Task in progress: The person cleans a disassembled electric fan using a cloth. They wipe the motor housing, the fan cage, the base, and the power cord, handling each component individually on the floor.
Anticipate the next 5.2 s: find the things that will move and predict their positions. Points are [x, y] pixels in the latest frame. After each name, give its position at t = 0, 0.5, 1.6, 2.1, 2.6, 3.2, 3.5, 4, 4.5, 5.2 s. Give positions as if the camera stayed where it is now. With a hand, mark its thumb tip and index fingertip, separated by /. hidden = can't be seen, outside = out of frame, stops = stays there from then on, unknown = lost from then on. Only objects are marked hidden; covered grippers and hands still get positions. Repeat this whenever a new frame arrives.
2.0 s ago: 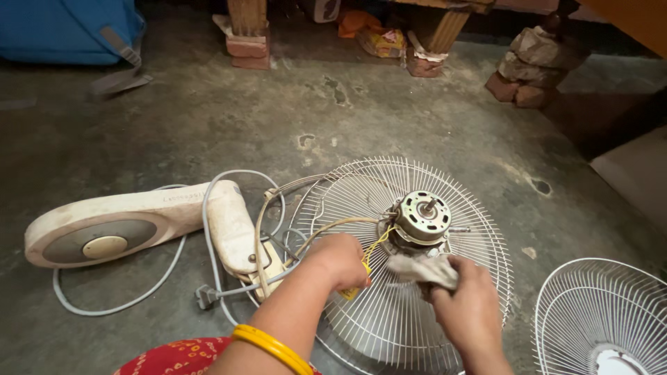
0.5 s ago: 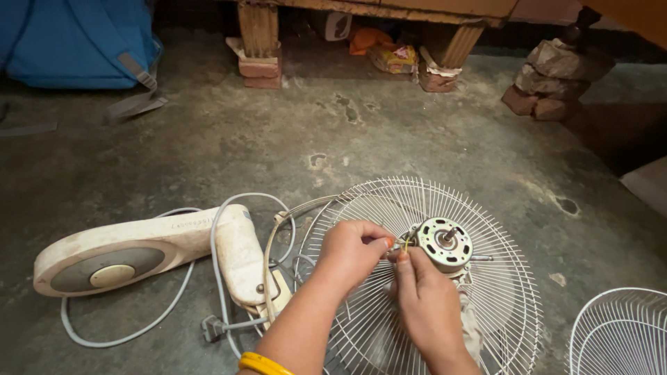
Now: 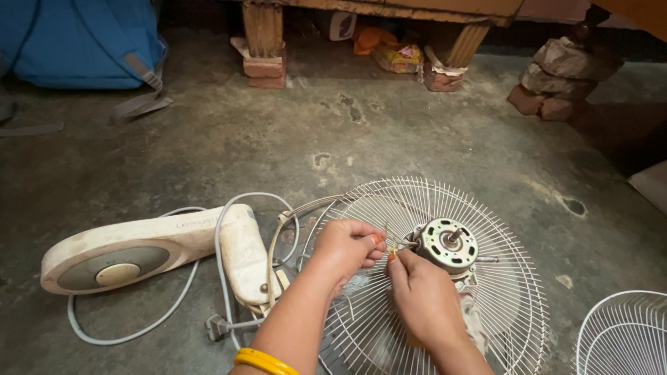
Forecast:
yellow capacitor with wires: hidden hidden [398, 303] [393, 284] [388, 290] [376, 278] [371, 285] [373, 286] [384, 280] [387, 278]
left hand: [379, 239]/[386, 236] [376, 242]/[389, 235] [376, 238]/[380, 233] [377, 243]/[380, 234] [378, 244]/[361, 212] [379, 231]/[363, 214] [378, 241]/[382, 215] [383, 238]/[387, 233] [386, 232]/[376, 226] [402, 251]/[401, 244]
right hand: [393, 258]/[393, 263] [395, 258]/[395, 260] [388, 253]/[393, 241] [392, 247]/[391, 239] [383, 251]/[387, 237] [385, 252]/[388, 244] [387, 255]/[387, 250] [389, 254]/[385, 249] [387, 250]/[388, 240] [409, 236]/[408, 226]

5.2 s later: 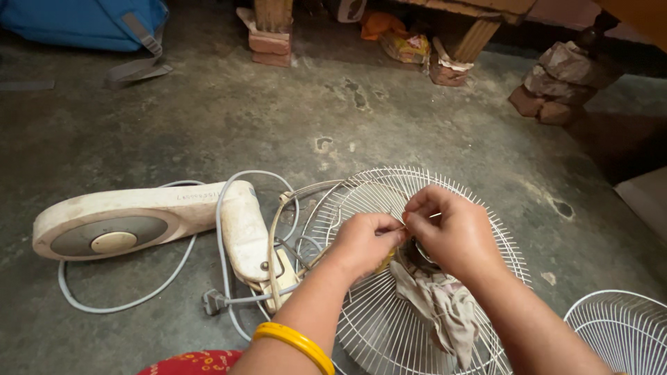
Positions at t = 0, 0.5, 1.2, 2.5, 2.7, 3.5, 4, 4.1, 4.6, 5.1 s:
left hand: [404, 235]/[403, 229] [399, 232]/[398, 224] [402, 235]/[400, 225] [406, 226]/[410, 230] [415, 232]/[416, 219] [415, 232]/[417, 223] [408, 228]/[407, 223] [408, 228]/[410, 218] [410, 225]/[419, 228] [409, 228]/[414, 222]
right hand: [413, 220]/[413, 211] [426, 231]/[421, 220] [412, 220]/[422, 221] [424, 233]/[426, 223] [425, 220]/[420, 235] [419, 217]/[416, 233] [420, 223]/[426, 214] [424, 224]/[431, 224] [431, 239]/[418, 225] [419, 232]/[417, 215]

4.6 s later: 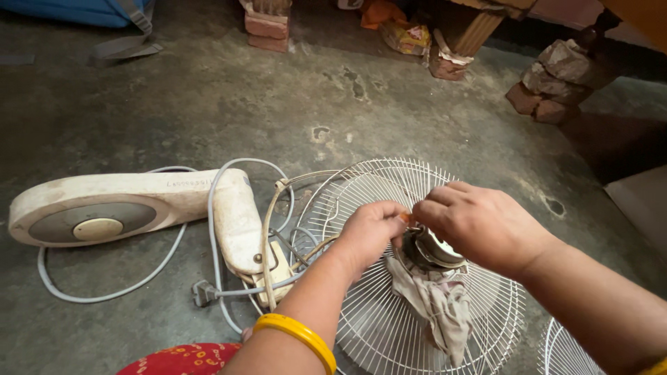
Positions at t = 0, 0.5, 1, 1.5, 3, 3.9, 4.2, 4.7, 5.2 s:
off-white cleaning cloth: [438, 302] [438, 302] [438, 302] [438, 302] [438, 302] [438, 302] [438, 302] [438, 302] [434, 319]
yellow capacitor with wires: hidden hidden hidden hidden [388, 245] [388, 248] [385, 251] [379, 256] [379, 256]
left hand: [409, 219]/[418, 222] [408, 222]/[413, 215] [409, 221]/[411, 211] [410, 221]/[416, 213] [410, 219]/[416, 220] [405, 221]/[404, 218] [405, 218]/[404, 212] [394, 198]/[383, 190] [379, 179]/[372, 164]
right hand: [432, 234]/[419, 219] [420, 226]/[418, 208] [420, 216]/[414, 225] [425, 230]/[425, 214] [426, 232]/[423, 215] [423, 228]/[422, 211] [417, 213]/[423, 209] [420, 214]/[424, 199] [458, 295]/[453, 282]

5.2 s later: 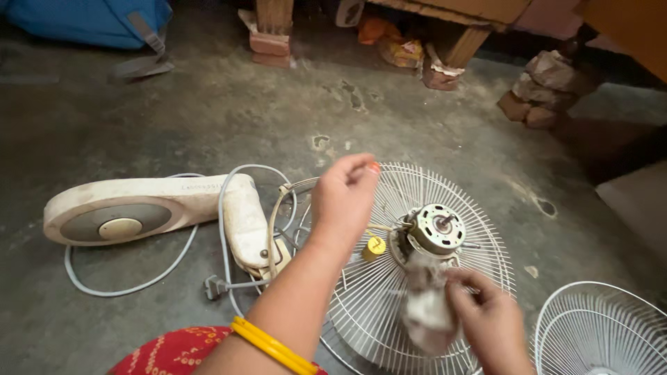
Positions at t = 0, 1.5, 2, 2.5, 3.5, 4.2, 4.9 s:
off-white cleaning cloth: [427, 302] [302, 227] [340, 241] [343, 293] [389, 282] [398, 294] [395, 286]
white fan base with cord: [154, 207] [181, 218] [265, 243] [230, 255] [243, 246] stops
left hand: [373, 176]/[367, 164] [298, 187]/[283, 215] [291, 213]/[268, 204] [291, 236]/[289, 229] [362, 272]/[364, 261] [389, 283]/[389, 279] [380, 282]/[376, 278]
right hand: [448, 280]/[444, 270] [284, 274]/[283, 235] [343, 261]/[365, 267] [343, 321]/[340, 300] [378, 290]/[383, 278] [387, 299]/[392, 282] [384, 303]/[385, 279]

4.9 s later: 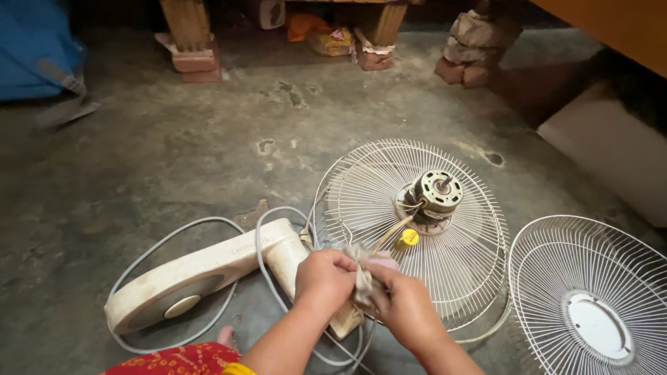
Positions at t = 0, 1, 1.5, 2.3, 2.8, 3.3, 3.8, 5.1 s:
off-white cleaning cloth: [369, 275] [325, 215] [312, 278] [327, 232] [365, 310] [327, 295] [212, 231] hidden
white fan base with cord: [208, 273] [198, 276] [197, 286] [216, 280] [213, 281] [197, 284] [196, 285] [217, 290]
left hand: [357, 275]/[352, 272] [307, 220]/[293, 201] [300, 237]/[289, 236] [311, 246]/[302, 230] [316, 275]/[320, 265] [297, 250]/[289, 238] [163, 266]/[167, 261] [152, 292]/[141, 267]
right hand: [364, 293]/[360, 271] [341, 257]/[331, 228] [315, 301]/[316, 286] [317, 263]/[316, 259] [380, 337]/[368, 318] [341, 326]/[331, 307] [203, 280]/[185, 262] [202, 268]/[221, 264]

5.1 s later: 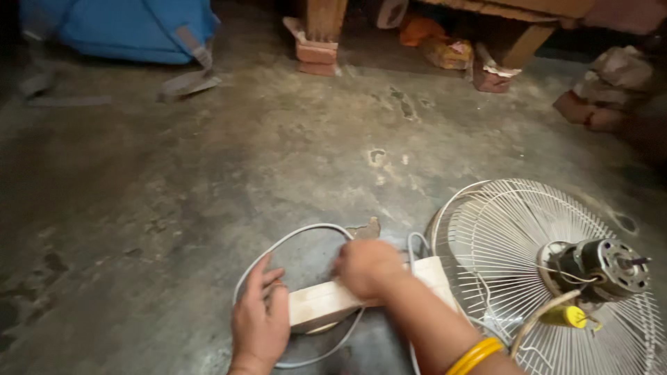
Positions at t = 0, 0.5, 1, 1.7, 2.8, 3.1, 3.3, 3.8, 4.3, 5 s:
off-white cleaning cloth: hidden [311, 300] [502, 221] [650, 270] [604, 247] [605, 227] [634, 216] [470, 302] [554, 227] [515, 280]
white fan base with cord: [339, 300] [358, 296] [441, 213] [518, 255] [563, 273] [539, 250] [557, 245] [514, 243] [511, 252] [511, 248]
left hand: [280, 286]/[269, 256] [280, 264]/[273, 266] [470, 170]/[465, 176] [504, 219]/[487, 183] [554, 234]/[484, 171] [600, 230]/[468, 172] [592, 282]/[492, 196] [557, 236]/[475, 202] [537, 218]/[500, 195] [531, 201]/[487, 188]
right hand: [331, 274]/[343, 272] [325, 337]/[312, 285] [459, 281]/[494, 218] [612, 304]/[582, 252] [610, 268]/[592, 261] [563, 338]/[613, 252] [589, 288]/[599, 203] [500, 285]/[499, 263] [562, 231]/[572, 196] [432, 321]/[473, 268]

